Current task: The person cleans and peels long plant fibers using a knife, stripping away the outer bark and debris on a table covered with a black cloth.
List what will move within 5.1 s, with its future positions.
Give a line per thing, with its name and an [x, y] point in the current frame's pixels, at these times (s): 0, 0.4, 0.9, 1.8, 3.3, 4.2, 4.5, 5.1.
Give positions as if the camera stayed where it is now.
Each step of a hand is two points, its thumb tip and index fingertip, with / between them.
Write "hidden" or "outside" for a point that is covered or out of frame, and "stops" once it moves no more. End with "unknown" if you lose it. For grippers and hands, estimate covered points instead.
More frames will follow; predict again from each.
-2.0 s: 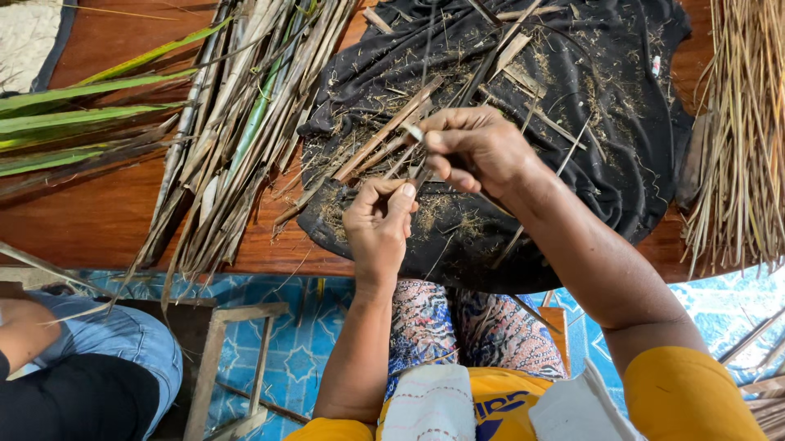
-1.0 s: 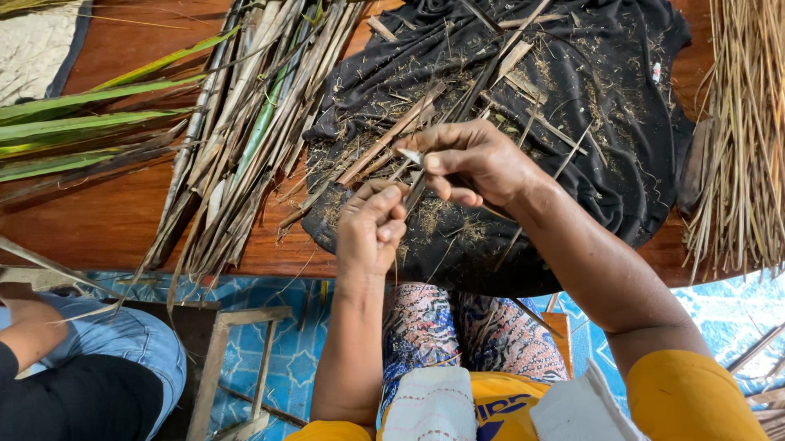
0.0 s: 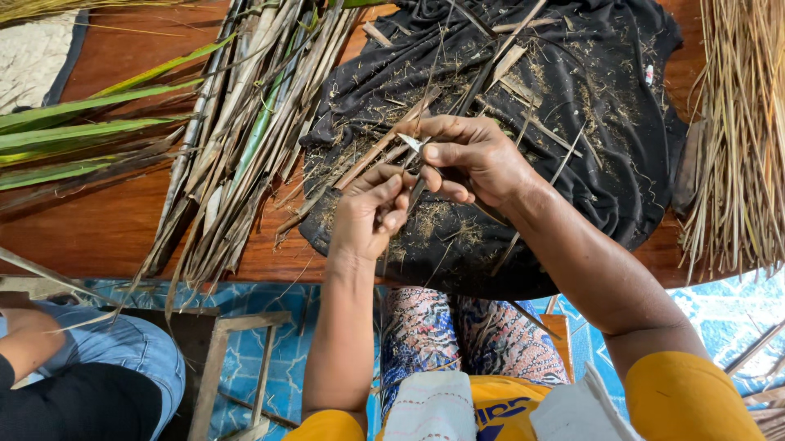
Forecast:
curved metal knife: [456, 179] [448, 169] [427, 172] [492, 139] [462, 123] [429, 203] [444, 203] [468, 161]
long thin palm midrib: [404, 175] [385, 156] [377, 158] [397, 189] [371, 198] [362, 207] [352, 201] [372, 202]
left hand: [396, 178]/[410, 177] [381, 160]/[390, 156] [369, 166]/[381, 161] [391, 199]/[396, 195] [360, 203]/[366, 202] [361, 214]/[364, 207] [352, 211]/[353, 205] [375, 214]/[376, 211]
right hand: [425, 152]/[403, 128] [421, 136]/[404, 110] [401, 138]/[388, 111] [469, 17]/outside [415, 76]/[408, 64] [375, 192]/[357, 182] [391, 202]/[372, 197] [439, 103]/[415, 87]

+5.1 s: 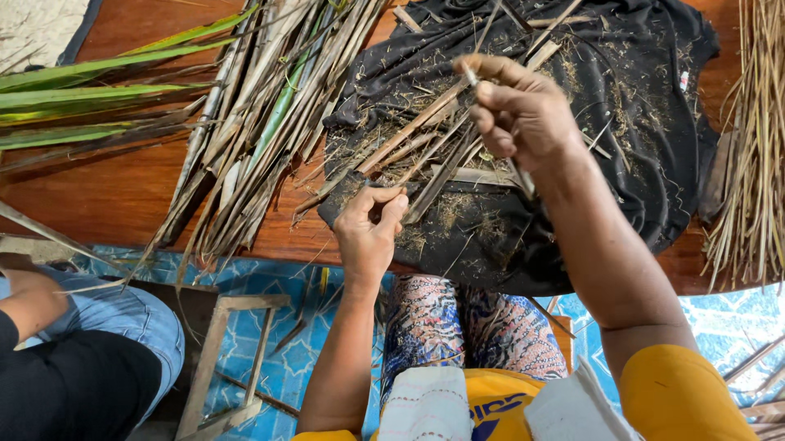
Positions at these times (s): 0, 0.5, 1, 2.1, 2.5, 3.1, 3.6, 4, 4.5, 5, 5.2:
curved metal knife: [505, 149] [540, 134] [469, 188] [474, 163] [446, 198] [508, 134] [542, 105] [549, 102] [459, 175] [502, 139] [497, 144]
long thin palm midrib: [400, 186] [404, 198] [398, 186] [403, 189] [392, 190] [363, 196] [218, 207] [185, 178] [351, 166] [362, 183] [357, 214]
pale dry leaf strip: hidden hidden hidden hidden hidden [350, 312] [392, 266] [381, 80] [495, 47] [499, 53] [488, 58]
left hand: [402, 198]/[403, 195] [400, 207]/[404, 199] [397, 191]/[395, 187] [407, 200]/[409, 195] [390, 194]/[389, 196] [361, 203]/[366, 198] [229, 201]/[213, 204] [160, 184]/[144, 202] [380, 136]/[371, 150] [390, 169]/[375, 181] [451, 211]/[455, 198]
right hand: [482, 88]/[460, 69] [520, 61]/[503, 62] [429, 165]/[410, 162] [438, 126]/[430, 132] [402, 188]/[393, 193] [490, 64]/[483, 44] [541, 41]/[527, 37] [558, 33]/[545, 25] [433, 140]/[416, 125] [488, 86]/[484, 76] [483, 84]/[472, 78]

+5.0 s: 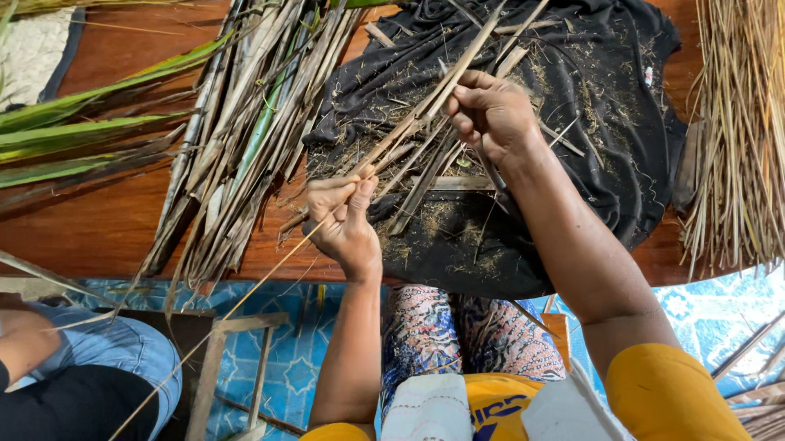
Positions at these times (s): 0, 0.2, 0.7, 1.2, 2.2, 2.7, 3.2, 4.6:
curved metal knife: [478, 145] [474, 150] [476, 148] [533, 95] [465, 177] [473, 147] [483, 128] [446, 186]
long thin palm midrib: [343, 198] [343, 229] [396, 194] [366, 213] [399, 189] [398, 219] [376, 247] [381, 209]
pale dry leaf strip: [461, 65] [455, 69] [443, 93] [482, 126] [522, 139] stops
left hand: [369, 183]/[355, 196] [435, 219]/[439, 206] [398, 196]/[405, 198] [356, 217]/[368, 216] [394, 193]/[405, 198] [393, 226]/[404, 229] [375, 258]/[389, 256] [380, 211]/[392, 216]
right hand: [460, 94]/[455, 86] [455, 93]/[444, 88] [454, 104]/[438, 98] [527, 63]/[526, 50] [410, 164]/[392, 157] [427, 122]/[417, 130] [457, 80]/[446, 71] [399, 184]/[378, 181]

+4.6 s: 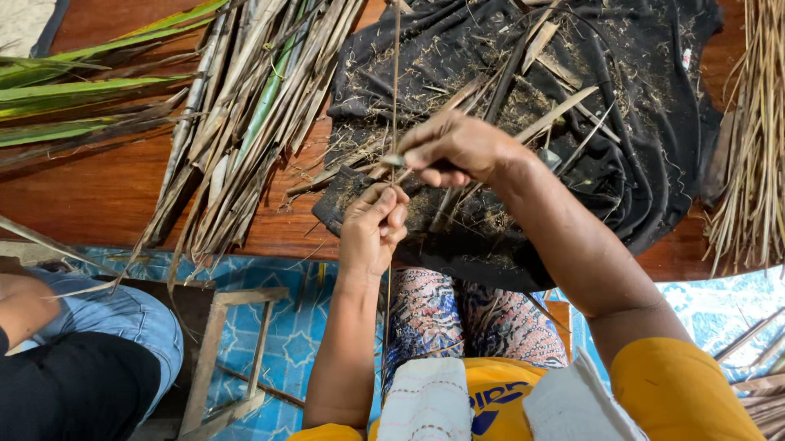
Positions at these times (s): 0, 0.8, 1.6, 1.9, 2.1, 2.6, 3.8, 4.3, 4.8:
curved metal knife: [464, 165] [458, 167] [469, 155] [491, 160] [498, 152] [505, 136] [499, 148] [494, 153] [497, 146]
long thin palm midrib: [392, 186] [392, 187] [376, 185] [379, 186] [389, 191] [376, 185] [371, 171] [375, 166] [379, 168]
left hand: [392, 189]/[404, 195] [391, 190]/[403, 196] [379, 188]/[394, 192] [380, 189]/[395, 192] [392, 198]/[400, 203] [380, 190]/[389, 197] [370, 176]/[382, 182] [371, 171]/[373, 171] [376, 174]/[389, 175]
right hand: [414, 160]/[391, 156] [414, 159]/[393, 153] [421, 119]/[404, 115] [407, 124]/[396, 113] [410, 120]/[405, 98] [418, 102]/[422, 89] [396, 140]/[386, 138] [403, 142]/[383, 138] [402, 140]/[381, 135]

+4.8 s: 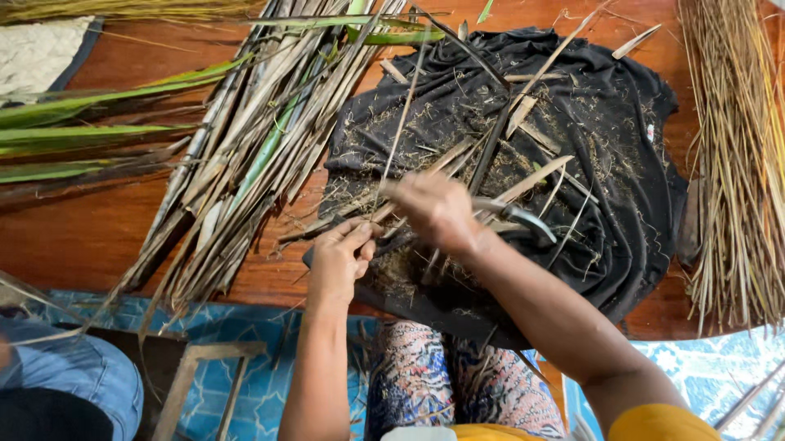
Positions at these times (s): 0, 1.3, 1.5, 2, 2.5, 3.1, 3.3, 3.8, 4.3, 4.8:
curved metal knife: [486, 205] [509, 210] [483, 231] [485, 209] [491, 180] [468, 227] [480, 200] [516, 157] [461, 216] [497, 170]
long thin palm midrib: [372, 220] [375, 213] [390, 225] [388, 238] [396, 235] [392, 236] [394, 242] [391, 268] [390, 252] [380, 282]
left hand: [369, 226]/[381, 228] [374, 219]/[380, 206] [387, 230]/[391, 221] [387, 251]/[394, 236] [392, 242]/[402, 233] [391, 235]/[404, 228] [395, 248]/[408, 248] [388, 276]/[398, 273] [388, 254]/[400, 254] [376, 291]/[384, 289]
right hand: [396, 195]/[375, 190] [422, 188]/[403, 163] [401, 216]/[384, 215] [422, 181]/[416, 185] [451, 149]/[442, 154] [408, 216]/[390, 210] [431, 176]/[420, 177] [479, 112]/[473, 105] [409, 198]/[391, 195] [449, 129]/[445, 133]

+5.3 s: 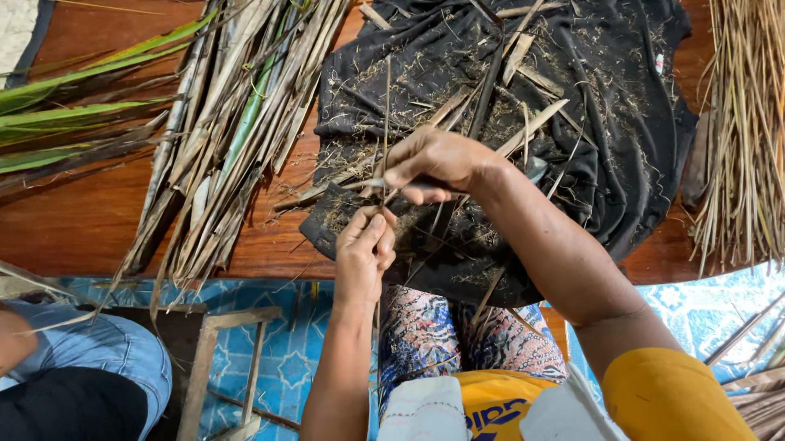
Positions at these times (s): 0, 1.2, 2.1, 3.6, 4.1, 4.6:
curved metal knife: [444, 187] [462, 147] [450, 169] [449, 165] [447, 170] [434, 206]
long thin palm midrib: [381, 214] [381, 226] [380, 228] [353, 236] [377, 228] [367, 228]
left hand: [382, 216]/[392, 216] [374, 234]/[385, 232] [380, 235]/[389, 235] [358, 241]/[355, 240] [379, 232]/[382, 236] [368, 229]/[372, 227]
right hand: [390, 180]/[383, 188] [405, 121]/[398, 131] [395, 151]/[390, 158] [389, 148]/[375, 155] [387, 157]/[380, 164] [380, 202]/[358, 199]

